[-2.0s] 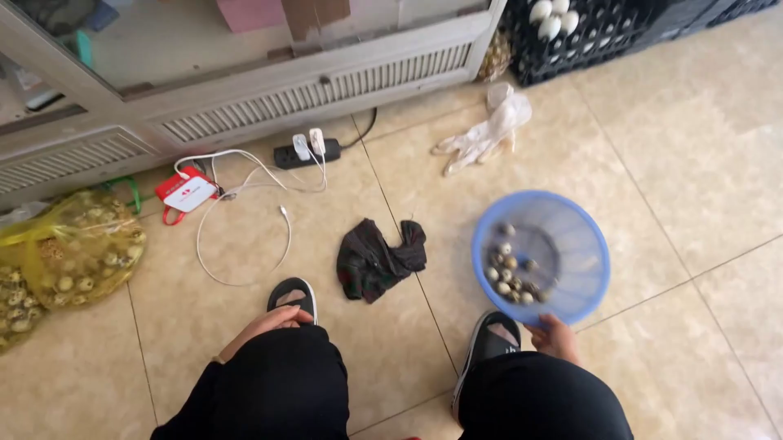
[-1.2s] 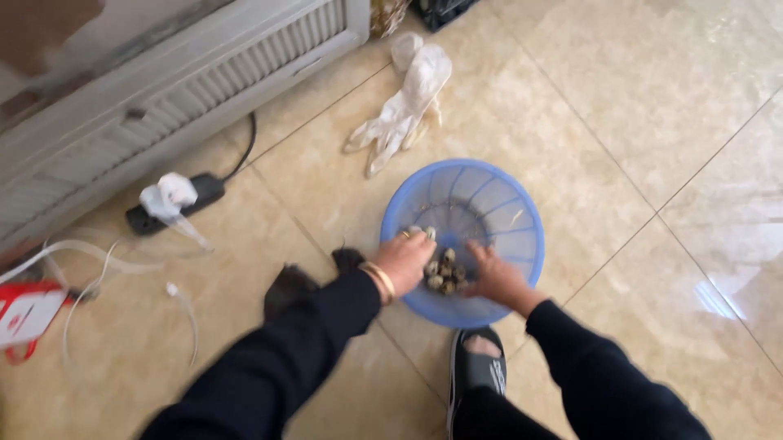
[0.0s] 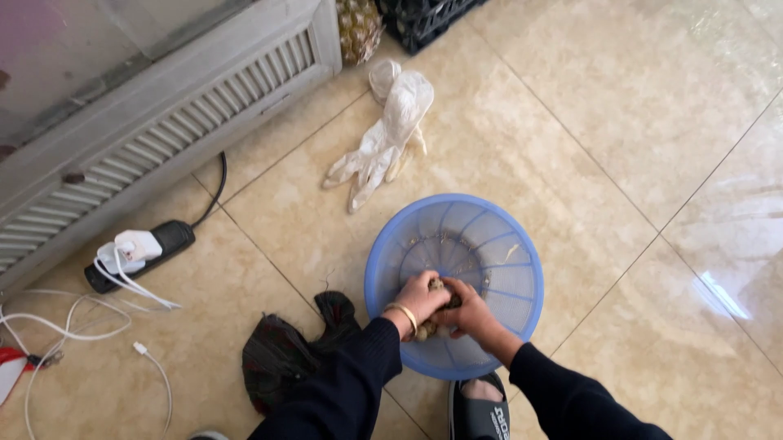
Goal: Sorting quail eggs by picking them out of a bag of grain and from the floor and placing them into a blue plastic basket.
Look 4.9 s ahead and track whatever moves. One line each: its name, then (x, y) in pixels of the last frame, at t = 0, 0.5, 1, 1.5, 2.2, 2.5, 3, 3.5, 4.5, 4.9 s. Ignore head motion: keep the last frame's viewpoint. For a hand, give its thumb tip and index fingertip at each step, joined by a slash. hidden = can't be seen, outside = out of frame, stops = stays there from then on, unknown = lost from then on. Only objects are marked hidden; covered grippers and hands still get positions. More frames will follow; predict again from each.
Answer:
handful of quail eggs: (437, 306) (446, 305) (454, 296) (379, 215) (344, 226) (332, 222) (333, 222) (336, 218) stops
handful of quail eggs: hidden (433, 317) (433, 317) (433, 317) (433, 317) (433, 317) (433, 317) (433, 317) (433, 317) (457, 304)
left hand: (453, 297)/(438, 279) (436, 271)/(439, 272) (450, 267)/(449, 265) (369, 183)/(371, 180) (325, 205)/(330, 206) (323, 216)/(325, 211) (314, 222)/(318, 221) (328, 218)/(325, 217) (436, 293)/(443, 281) (446, 309)/(442, 304)
right hand: (428, 315)/(440, 277) (437, 291)/(442, 280) (445, 278)/(449, 273) (366, 199)/(373, 188) (320, 223)/(323, 211) (319, 214)/(324, 213) (329, 228)/(329, 220) (321, 215)/(330, 205) (474, 295)/(470, 278) (447, 319)/(454, 291)

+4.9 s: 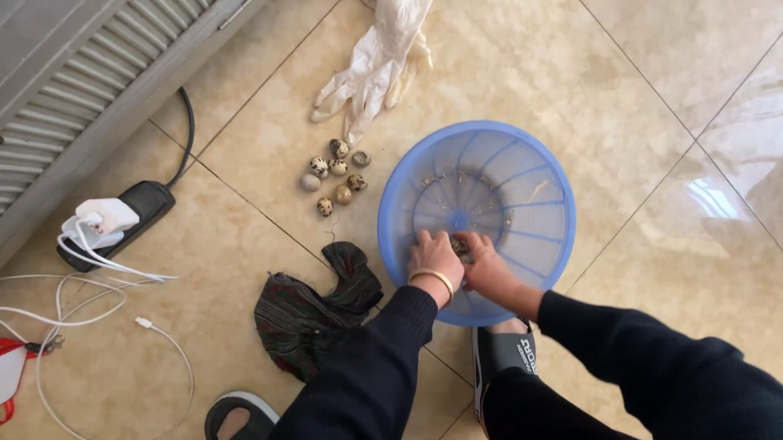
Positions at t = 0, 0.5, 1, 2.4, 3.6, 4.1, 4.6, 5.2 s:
blue plastic basket: (477, 222) (477, 222) (477, 222) (477, 222) hidden hidden (238, 285) outside
handful of quail eggs: (460, 251) (459, 258) (281, 178) (269, 184) (283, 219) stops
left hand: (448, 256)/(444, 251) (451, 246)/(449, 240) (263, 172)/(274, 166) (244, 174)/(262, 176) outside outside outside outside
right hand: (449, 266)/(455, 235) (443, 259)/(442, 228) (271, 207)/(257, 159) (262, 202)/(249, 172) unknown

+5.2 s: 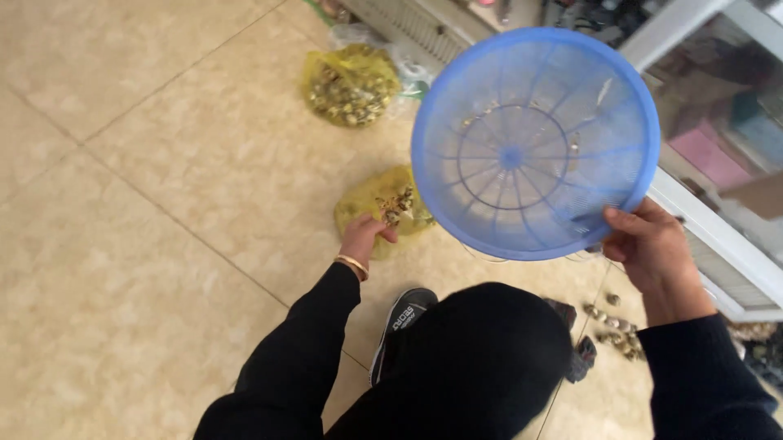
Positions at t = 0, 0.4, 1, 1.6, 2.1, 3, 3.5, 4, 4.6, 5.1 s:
blue plastic basket: (535, 144) (440, 133) (384, 136) (395, 135) (399, 134) outside outside stops
yellow bag of grain and eggs: (384, 210) (370, 228) (367, 207) (367, 207) (367, 207) (367, 207) (367, 207) (367, 207) (367, 207) (389, 196)
dark striped cloth: (573, 342) (573, 342) (573, 342) (573, 342) (573, 342) (573, 342) (573, 342) (525, 279) (538, 281) (538, 281)
left hand: (380, 218)/(384, 222) (351, 214)/(328, 193) (322, 195)/(305, 171) (272, 150)/(278, 163) (256, 101)/(259, 115) (264, 273)/(279, 275) unknown
right hand: (613, 211)/(612, 204) (498, 201)/(516, 189) (439, 181)/(460, 181) (445, 188)/(469, 196) (453, 193)/(473, 200) outside (551, 375)/(583, 385) (521, 294)/(554, 284) (398, 198)/(419, 156) (432, 179)/(424, 152)

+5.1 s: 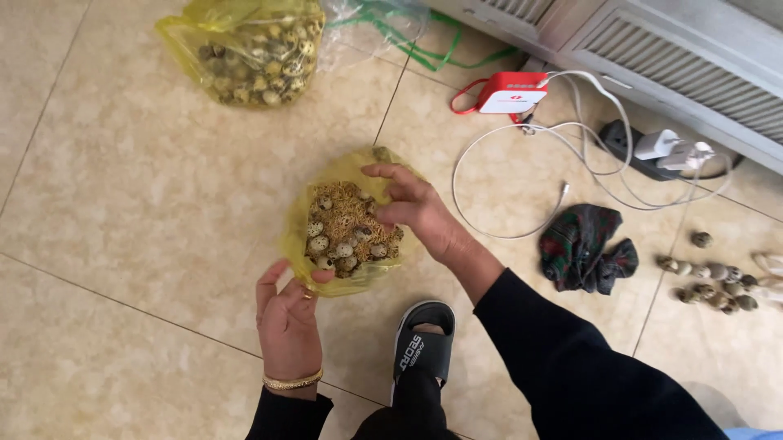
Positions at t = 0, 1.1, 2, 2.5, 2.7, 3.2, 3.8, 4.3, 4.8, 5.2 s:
yellow bag of grain and eggs: (349, 225) outside (713, 421) (706, 405) (692, 398) (685, 392) stops
handful of quail eggs: hidden hidden hidden hidden hidden hidden (673, 408) (664, 404) (663, 409) (646, 405)
left hand: (294, 294)/(286, 268) outside outside (749, 409)/(752, 400) (738, 398)/(742, 389) outside/(757, 439) (694, 396)/(692, 380) (686, 404)/(676, 394) (680, 409)/(680, 400) (662, 409)/(649, 391)
right hand: (383, 217)/(365, 174) outside outside outside outside/(696, 420) (680, 404)/(670, 396) (689, 415)/(690, 403) (671, 410)/(673, 398) (667, 423)/(674, 403) (665, 425)/(665, 402)

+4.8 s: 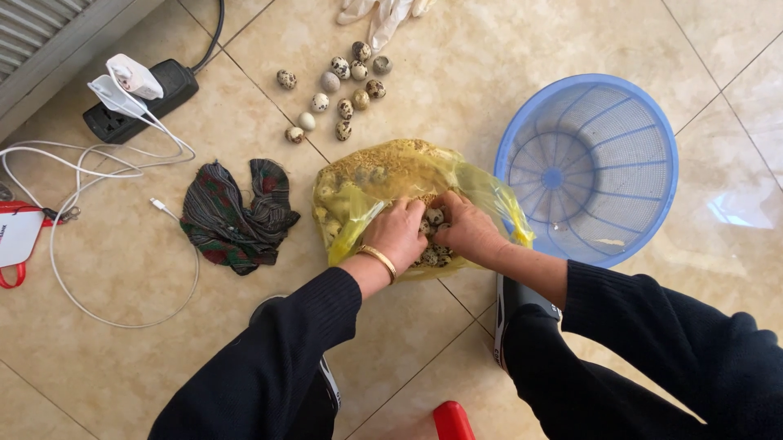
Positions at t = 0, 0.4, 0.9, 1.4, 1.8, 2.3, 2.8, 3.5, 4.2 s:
handful of quail eggs: (432, 225) (430, 229) (432, 234) (431, 240) (439, 246) (425, 238) (573, 196) (553, 212) (553, 211)
left hand: (416, 232)/(415, 220) (421, 237)/(414, 223) (427, 244)/(417, 227) (426, 252)/(415, 230) (431, 247)/(423, 229) (417, 215)/(417, 226) (534, 211)/(524, 204) (540, 201)/(541, 193) (362, 250)/(370, 219)
right hand: (437, 239)/(434, 208) (443, 237)/(436, 210) (439, 240)/(431, 214) (439, 241)/(429, 222) (429, 232)/(422, 222) (432, 247)/(421, 218) (561, 218)/(556, 171) (547, 227)/(558, 192) (426, 267)/(414, 255)

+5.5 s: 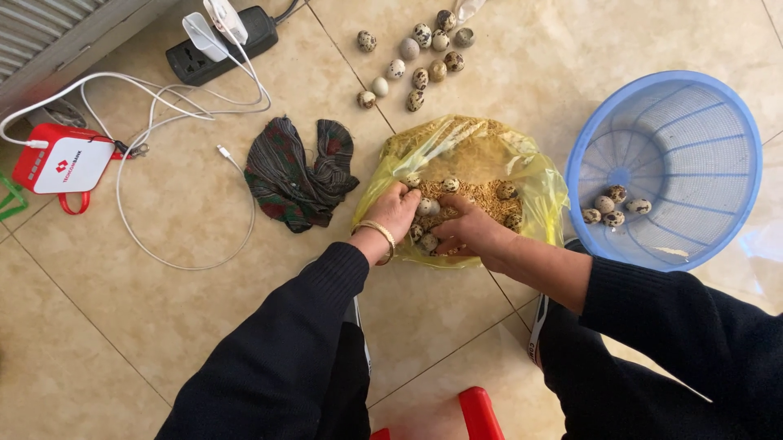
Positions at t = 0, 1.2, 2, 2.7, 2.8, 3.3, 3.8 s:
handful of quail eggs: (427, 220) (429, 238) (430, 243) (440, 231) (440, 228) (445, 216) (651, 166)
left hand: (421, 191)/(412, 200) (422, 216)/(416, 218) (414, 222)/(411, 216) (426, 203)/(427, 216) (429, 199)/(429, 210) (424, 181)/(423, 201) (569, 165)/(563, 168)
right hand: (436, 234)/(441, 201) (426, 238)/(427, 218) (431, 218)/(430, 222) (433, 204)/(435, 213) (435, 206)/(434, 209) (458, 217)/(446, 194) (647, 175)/(623, 141)

